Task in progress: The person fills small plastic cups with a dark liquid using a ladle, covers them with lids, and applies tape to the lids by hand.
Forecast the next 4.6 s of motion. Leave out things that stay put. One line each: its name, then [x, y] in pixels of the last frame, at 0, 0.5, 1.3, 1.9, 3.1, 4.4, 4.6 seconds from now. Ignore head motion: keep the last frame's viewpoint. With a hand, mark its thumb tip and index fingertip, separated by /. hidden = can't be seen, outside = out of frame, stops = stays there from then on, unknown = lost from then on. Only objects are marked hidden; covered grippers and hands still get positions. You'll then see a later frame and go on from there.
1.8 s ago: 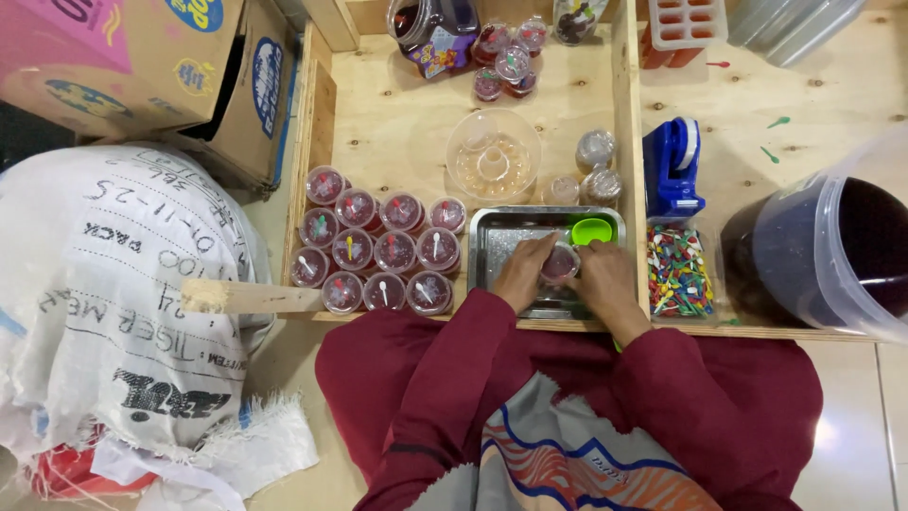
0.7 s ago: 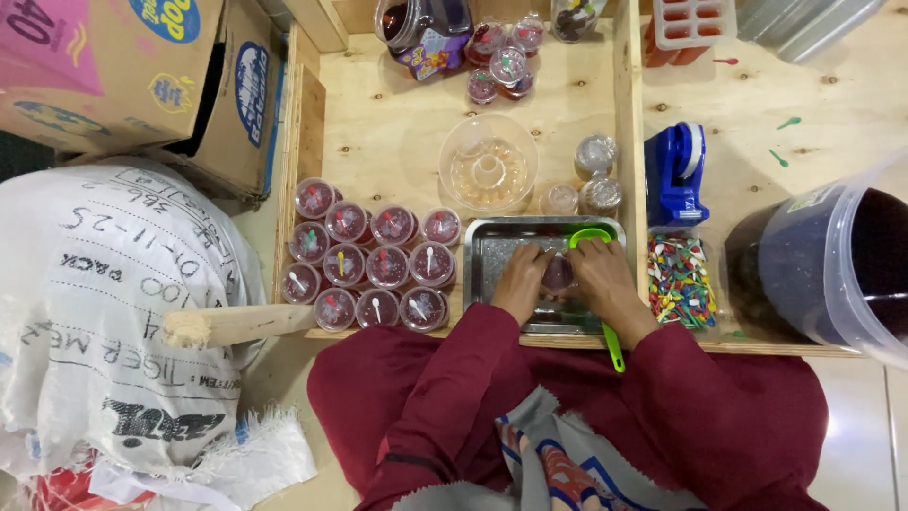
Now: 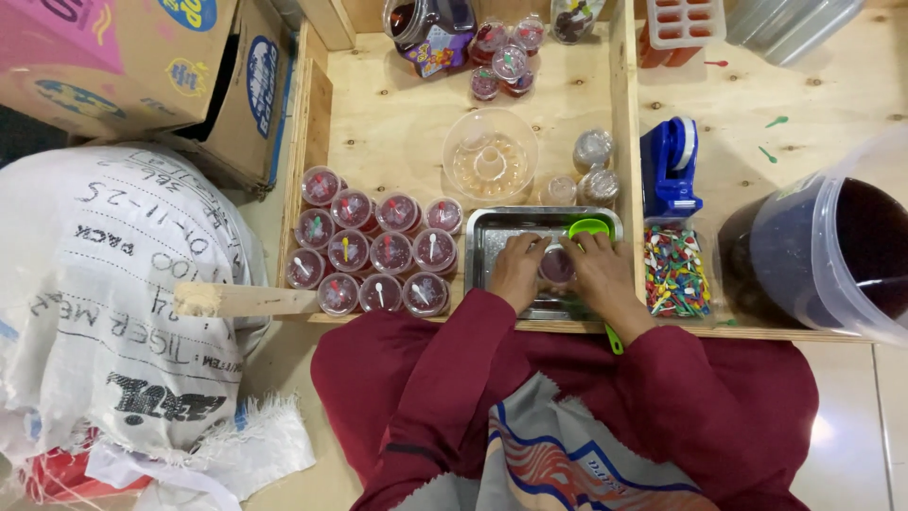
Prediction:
tiny blue plastic spoon: hidden hidden hidden hidden [636, 274] [558, 262] [558, 261]
left hand: [554, 288]/[548, 242] [558, 286]/[550, 251] [556, 289]/[564, 252] [620, 282]/[626, 264] [630, 269]/[628, 268] [546, 280]/[553, 263] [547, 282]/[552, 265]
right hand: [565, 290]/[564, 241] [562, 273]/[559, 248] [590, 268]/[596, 240] [659, 266]/[659, 260] [644, 287]/[645, 274] [573, 260]/[580, 265] [574, 261]/[581, 265]

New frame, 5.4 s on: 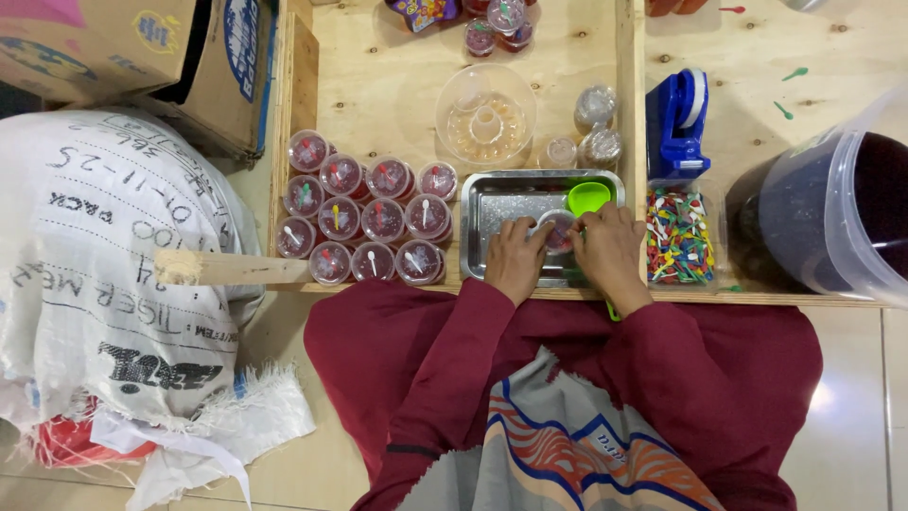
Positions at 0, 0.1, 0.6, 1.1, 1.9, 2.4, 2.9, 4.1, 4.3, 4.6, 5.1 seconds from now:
strip of clear tape: hidden hidden hidden hidden [672, 178] [669, 183] [668, 182] [558, 223] stops
left hand: [545, 250]/[552, 227] [545, 250]/[552, 227] [613, 222]/[617, 192] [662, 204]/[673, 167] [654, 201]/[667, 170] [658, 188]/[680, 168] [664, 193]/[667, 176] [551, 228]/[543, 218] [538, 230]/[524, 214] [543, 237]/[533, 215] [556, 241]/[545, 221]
right hand: [573, 234]/[581, 234] [577, 233]/[584, 232] [704, 174]/[717, 160] [681, 160]/[691, 159] [679, 176]/[674, 183] [674, 177]/[668, 183] [679, 184]/[675, 189] [575, 219]/[576, 220] [572, 226]/[576, 224] stops

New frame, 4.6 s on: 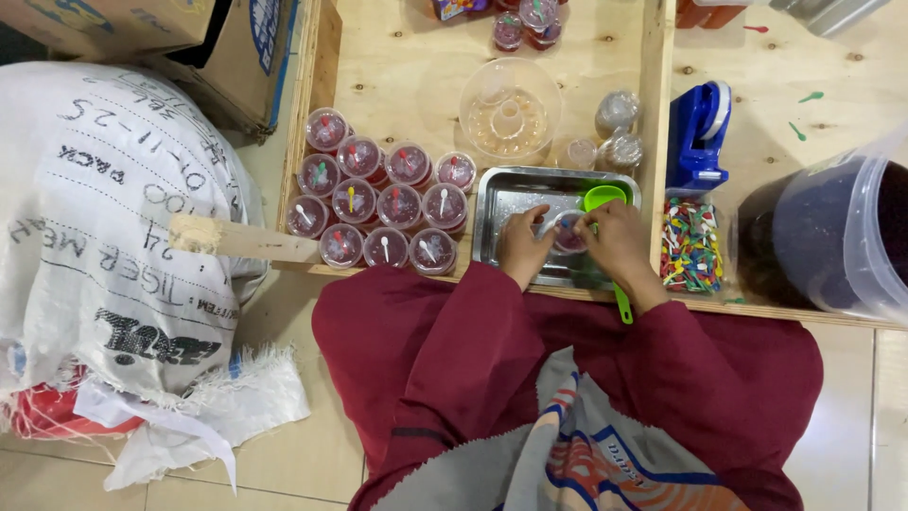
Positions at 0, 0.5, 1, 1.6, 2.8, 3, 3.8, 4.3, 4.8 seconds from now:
filled plastic cup with lid: [569, 233] [569, 231] [570, 232] [569, 232] [552, 212] [521, 180] [454, 162] [452, 163] [446, 164]
tiny blue plastic spoon: [567, 230] [567, 223] [566, 224] [564, 224] [544, 207] [513, 173] [446, 156] [445, 160] [437, 162]
left hand: [558, 231]/[547, 209] [568, 236]/[559, 215] [567, 236]/[559, 217] [565, 236]/[559, 218] [533, 205]/[536, 197] [481, 178]/[480, 151] [425, 186]/[432, 186] [420, 186]/[428, 188] [411, 178]/[416, 172]
right hand: [578, 225]/[584, 225] [579, 225]/[587, 226] [576, 229]/[587, 220] [578, 222]/[580, 215] [567, 199]/[564, 194] [537, 168]/[535, 159] [469, 149]/[472, 145] [467, 152]/[468, 144] [460, 149]/[452, 139]

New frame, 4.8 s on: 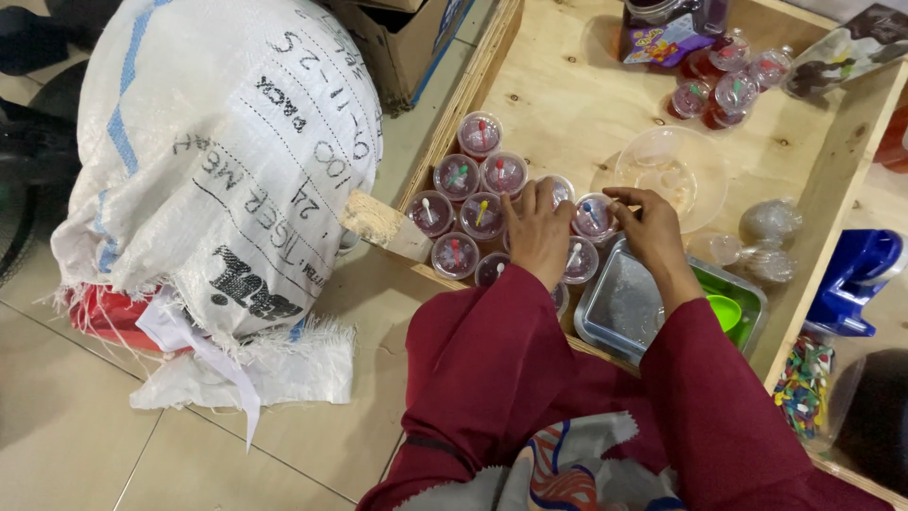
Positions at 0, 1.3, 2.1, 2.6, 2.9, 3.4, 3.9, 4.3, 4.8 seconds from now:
green plastic ladle: [724, 312] [724, 312] [724, 312] [724, 312] [724, 312] [724, 312] [723, 344] [758, 370] outside
clear open plastic cup: [724, 248] [724, 248] [724, 248] [746, 250] [761, 251] [701, 319] [661, 315] [653, 319] [767, 359]
left hand: [562, 220]/[568, 215] [659, 311]/[678, 311] [691, 333]/[709, 296] [696, 325]/[706, 283] [703, 319]/[702, 272] [719, 362]/[711, 296] [681, 351]/[661, 287] [680, 350]/[659, 289] [784, 387]/[781, 330]
right hand: [611, 205]/[606, 192] [652, 362]/[652, 344] [731, 295]/[745, 278] [707, 239]/[720, 236] [750, 252]/[779, 227] [745, 338]/[718, 329] [700, 419]/[726, 398] [793, 414]/[791, 395] outside

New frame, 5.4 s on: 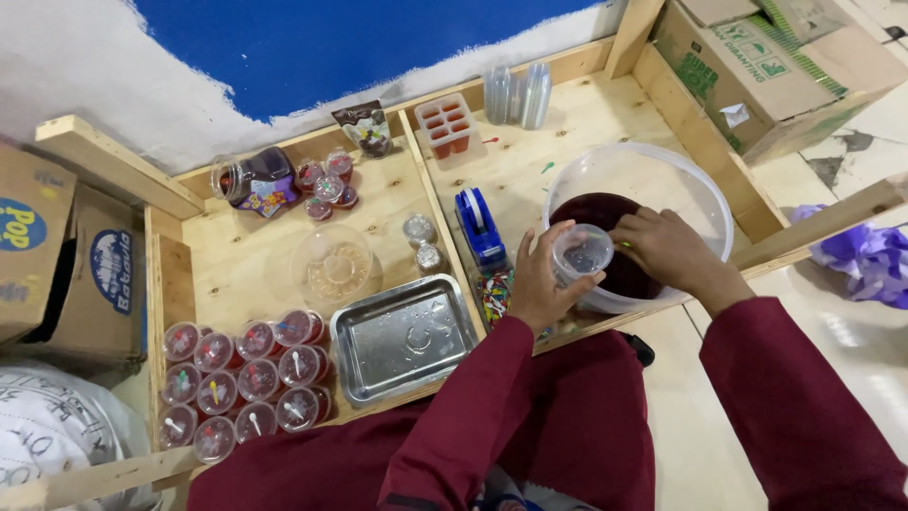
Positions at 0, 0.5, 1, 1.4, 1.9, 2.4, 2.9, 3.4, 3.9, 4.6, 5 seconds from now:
green plastic ladle: [629, 270] [630, 257] [603, 226] [640, 254] [667, 239] [671, 239] [719, 231] [657, 258] [670, 230] [707, 233] [661, 251]
clear open plastic cup: [582, 254] [578, 257] [580, 257] [581, 255] [593, 236] [603, 233] [598, 238] stops
left hand: [601, 281]/[569, 222] [596, 284]/[567, 226] [597, 284]/[569, 228] [599, 282]/[568, 228] [614, 255]/[582, 209] [626, 256]/[596, 208] [615, 255]/[591, 215] [620, 258]/[586, 217] [619, 257]/[591, 218] [617, 256]/[590, 217] [616, 258]/[585, 216]
right hand: [613, 245]/[614, 243] [616, 262]/[627, 265] [595, 231]/[594, 227] [629, 250]/[637, 257] [687, 255]/[682, 249] [692, 236]/[684, 236] [805, 235]/[769, 235] [705, 303]/[692, 304] [691, 250]/[688, 248] [788, 238]/[763, 235] [726, 288]/[708, 289]

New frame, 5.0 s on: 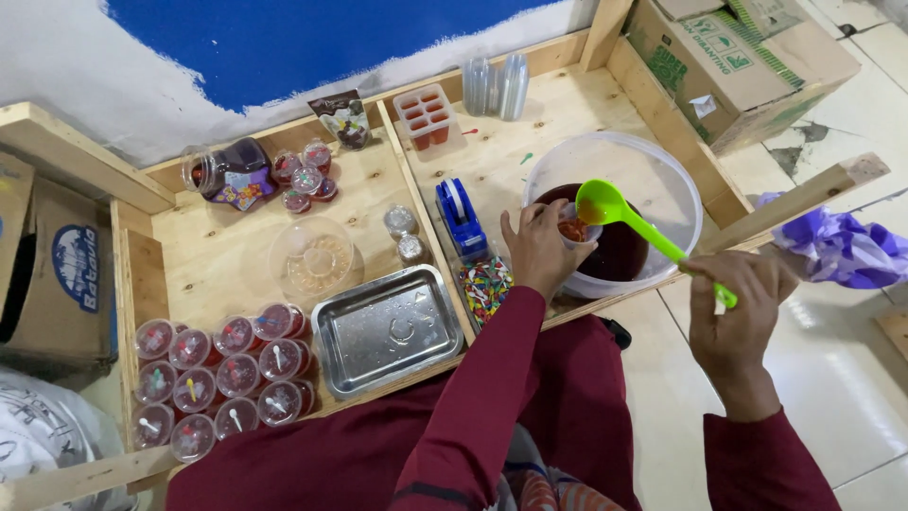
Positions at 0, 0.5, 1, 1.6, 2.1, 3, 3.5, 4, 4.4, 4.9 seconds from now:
green plastic ladle: [643, 229] [645, 211] [652, 228] [665, 222] [633, 223] [658, 224] [665, 223] [634, 225] [641, 220] [661, 225]
right hand: [702, 268]/[685, 270] [678, 232]/[670, 233] [700, 220]/[680, 226] [749, 248]/[722, 247] [672, 298]/[664, 293] [712, 226]/[692, 225] [741, 255]/[716, 252] [666, 295]/[662, 290] [661, 234]/[660, 237] [720, 230]/[699, 228]

